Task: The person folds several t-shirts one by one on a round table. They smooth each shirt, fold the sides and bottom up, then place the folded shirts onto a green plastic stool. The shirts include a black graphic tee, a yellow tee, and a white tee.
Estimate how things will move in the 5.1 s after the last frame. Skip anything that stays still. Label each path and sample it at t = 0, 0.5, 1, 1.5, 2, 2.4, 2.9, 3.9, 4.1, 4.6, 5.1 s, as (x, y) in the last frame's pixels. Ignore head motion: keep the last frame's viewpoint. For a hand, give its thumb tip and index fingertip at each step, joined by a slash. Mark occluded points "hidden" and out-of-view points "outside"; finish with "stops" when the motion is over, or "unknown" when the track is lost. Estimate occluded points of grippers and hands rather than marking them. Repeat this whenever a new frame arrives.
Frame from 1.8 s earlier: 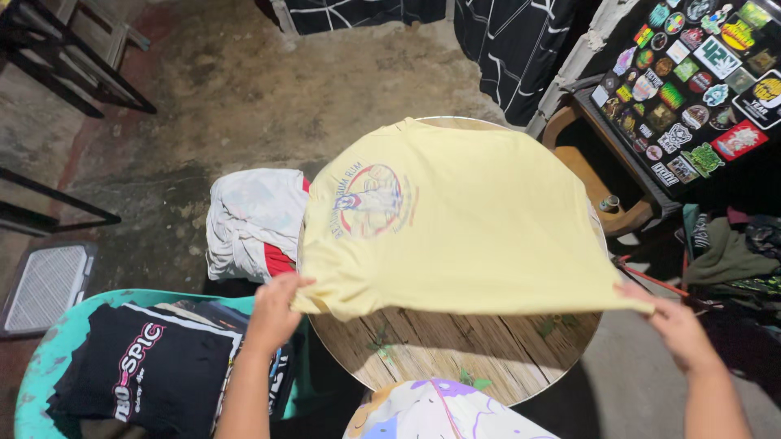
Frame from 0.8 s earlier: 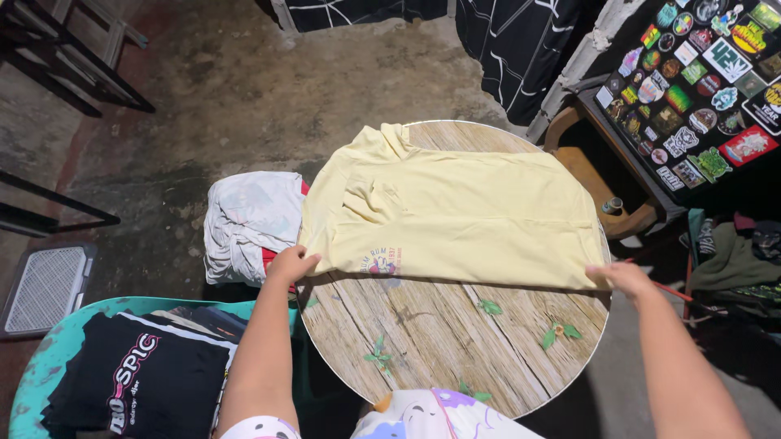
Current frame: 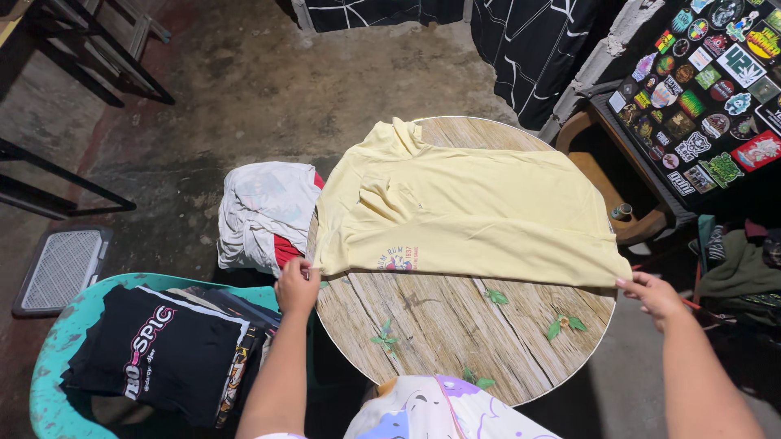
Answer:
pale yellow t-shirt: (461, 215) (466, 213) (474, 186) (486, 189) (479, 112) (483, 163) (461, 217) (458, 235) (458, 235) (459, 240) (460, 241)
left hand: (318, 268)/(307, 263) (321, 263)/(317, 261) (258, 167)/(258, 161) (187, 138)/(205, 131) (233, 36)/(250, 38) (284, 197)/(288, 199) (309, 269)/(307, 273) (382, 282)/(381, 260) (382, 284)/(380, 261) (366, 290)/(357, 267) (319, 291)/(308, 280)
right hand: (610, 276)/(612, 276) (614, 273)/(616, 275) (720, 189)/(716, 184) (767, 159)/(753, 158) (774, 68)/(760, 65) (684, 213)/(682, 207) (609, 288)/(611, 295) (620, 284)/(626, 271) (621, 303)/(609, 275) (623, 304)/(633, 267) (532, 248)/(534, 233)

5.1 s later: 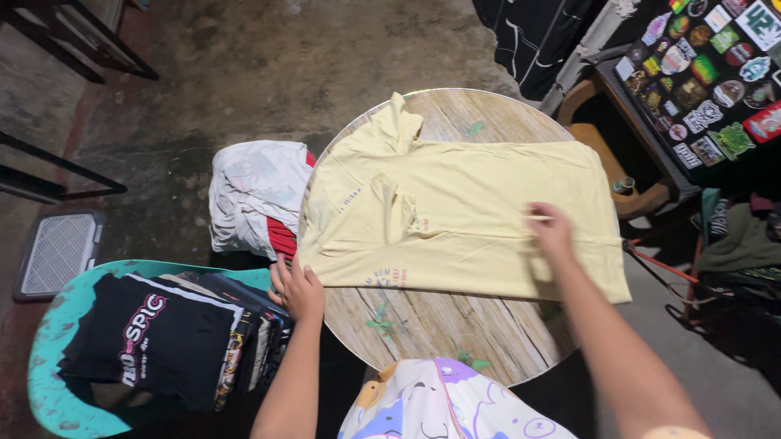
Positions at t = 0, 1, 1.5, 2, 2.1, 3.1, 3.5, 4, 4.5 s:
pale yellow t-shirt: (454, 217) (440, 209) (443, 208) (444, 221) (444, 221) (450, 223) (452, 241) stops
left hand: (309, 268)/(298, 257) (336, 238)/(338, 241) (327, 219)/(319, 211) (332, 162)/(318, 149) (334, 158)/(321, 147) (315, 166)/(317, 168) (325, 249)/(322, 245) (304, 222)/(290, 225) (295, 199)/(298, 204)
right hand: (528, 223)/(530, 208) (387, 259)/(376, 253) (429, 240)/(421, 228) (581, 179)/(608, 172) (582, 171)/(612, 168) (618, 178)/(614, 173) (618, 231)/(609, 238) (604, 229)/(607, 228) (607, 202)/(608, 204)

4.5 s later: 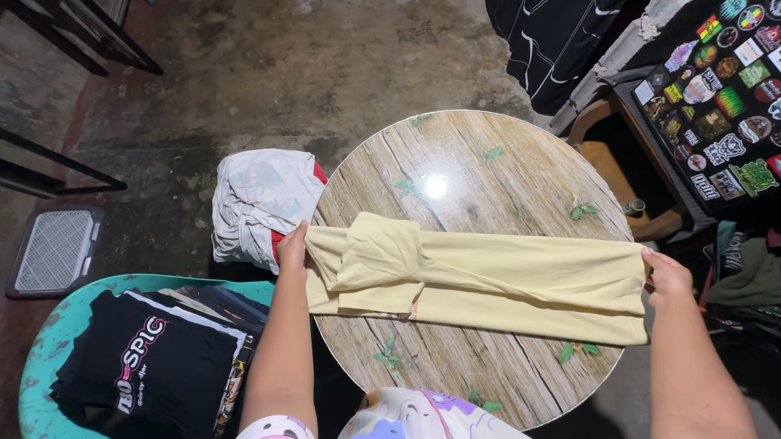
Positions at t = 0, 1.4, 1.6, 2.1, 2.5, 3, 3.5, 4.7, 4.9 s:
pale yellow t-shirt: (473, 278) (472, 283) (473, 279) (469, 277) (474, 281) (416, 272) (392, 268) (415, 268) (416, 271)
left hand: (309, 223)/(312, 227) (332, 269)/(318, 254) (342, 250)/(329, 232) (349, 251)/(333, 232) (331, 228)/(321, 220) (409, 258)/(419, 251) (335, 265)/(337, 251) (356, 281)/(341, 245) (357, 286)/(346, 253)
right hand: (639, 243)/(639, 245) (552, 271)/(562, 260) (623, 289)/(647, 288) (613, 297)/(645, 295) (614, 286)/(611, 266) (463, 297)/(460, 244) (471, 307)/(484, 275) (489, 313)/(487, 277) (497, 313)/(487, 283)

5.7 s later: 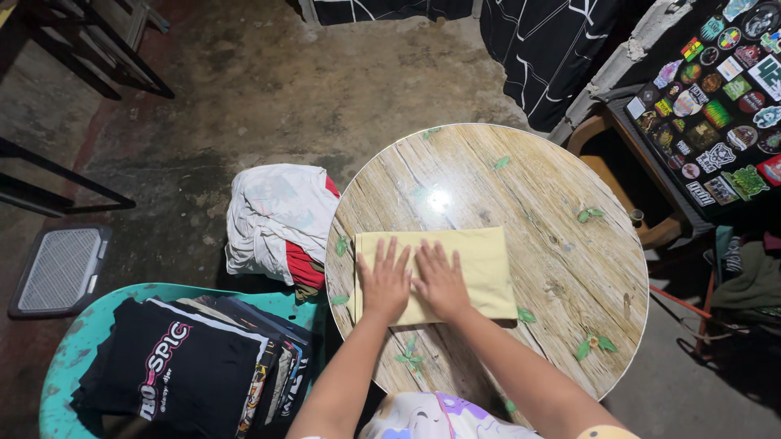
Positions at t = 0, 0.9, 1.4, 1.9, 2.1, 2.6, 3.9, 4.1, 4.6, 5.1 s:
pale yellow t-shirt: (434, 276) (434, 279) (443, 246) (434, 274) (434, 273) (434, 278) (175, 353) (208, 351) (206, 367) (225, 337)
left hand: (410, 273)/(405, 247) (397, 277)/(405, 278) (406, 235)/(398, 215) (396, 237)/(390, 232) (400, 226)/(396, 228) (406, 240)/(386, 233) (36, 415)/(28, 398) (105, 404)/(97, 402) (69, 411)/outside (129, 384)/(147, 381)
right hand: (417, 280)/(424, 247) (486, 265)/(484, 259) (455, 346)/(420, 328) (478, 326)/(488, 309) (476, 321)/(485, 314) (471, 321)/(485, 303) (201, 363)/(170, 333) (223, 364)/(211, 337) (211, 366)/(213, 331) (220, 361)/(219, 339)

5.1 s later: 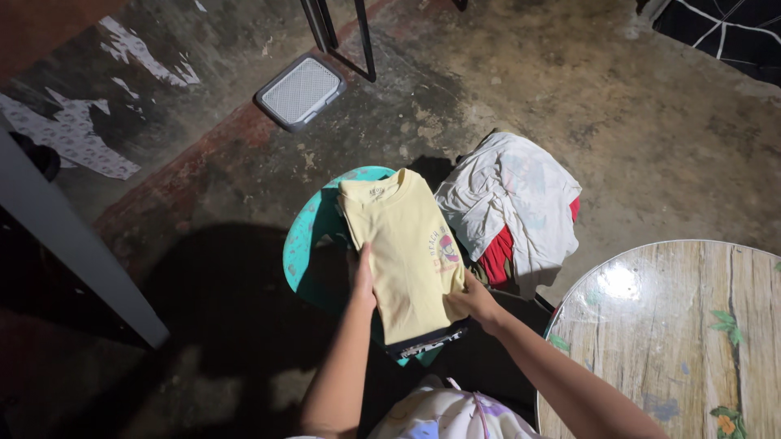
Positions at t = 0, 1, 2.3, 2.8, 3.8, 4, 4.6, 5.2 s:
pale yellow t-shirt: (404, 254) (396, 265) (368, 244) stops
white t-shirt: (512, 198) (512, 198) (512, 198) (503, 199) outside outside (717, 412) (742, 435)
left hand: (368, 250)/(364, 251) (419, 243)/(411, 219) (518, 248)/(514, 243) (527, 239)/(518, 238) (660, 336)/(663, 298) (696, 387)/(694, 379) outside outside
right hand: (447, 299)/(446, 276) (405, 315)/(407, 262) (541, 287)/(567, 250) (591, 313)/(626, 281) outside outside outside outside

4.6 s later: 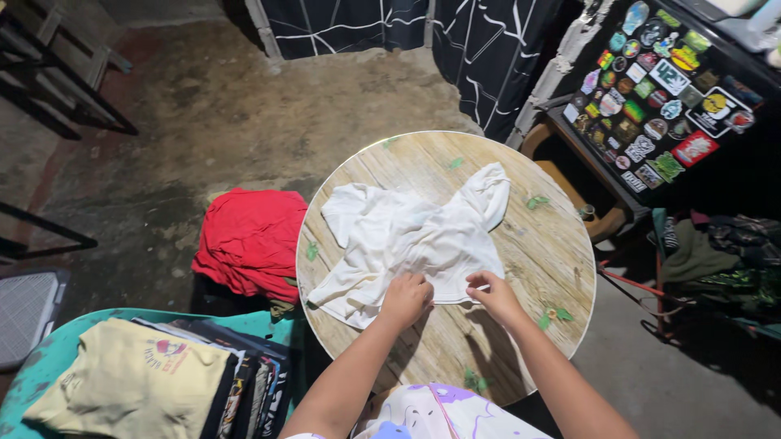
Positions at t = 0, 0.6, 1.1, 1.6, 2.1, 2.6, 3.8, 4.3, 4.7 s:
white t-shirt: (412, 241) (416, 243) (419, 241) (464, 280) (459, 287) (455, 280) (455, 272) (462, 271) (442, 280)
left hand: (430, 301)/(427, 295) (461, 284)/(459, 274) (431, 247)/(435, 247) (423, 256)/(427, 253) (455, 273)/(450, 256) (441, 258)/(441, 242) (423, 225)/(444, 225) (426, 229)/(463, 233) (451, 243)/(460, 220)
right hand: (469, 291)/(470, 281) (466, 281)/(463, 280) (500, 263)/(494, 263) (555, 254)/(574, 235) (508, 229)/(496, 227) (481, 236)/(474, 231) (483, 235)/(472, 229) (496, 248)/(495, 220) (466, 250)/(459, 244)

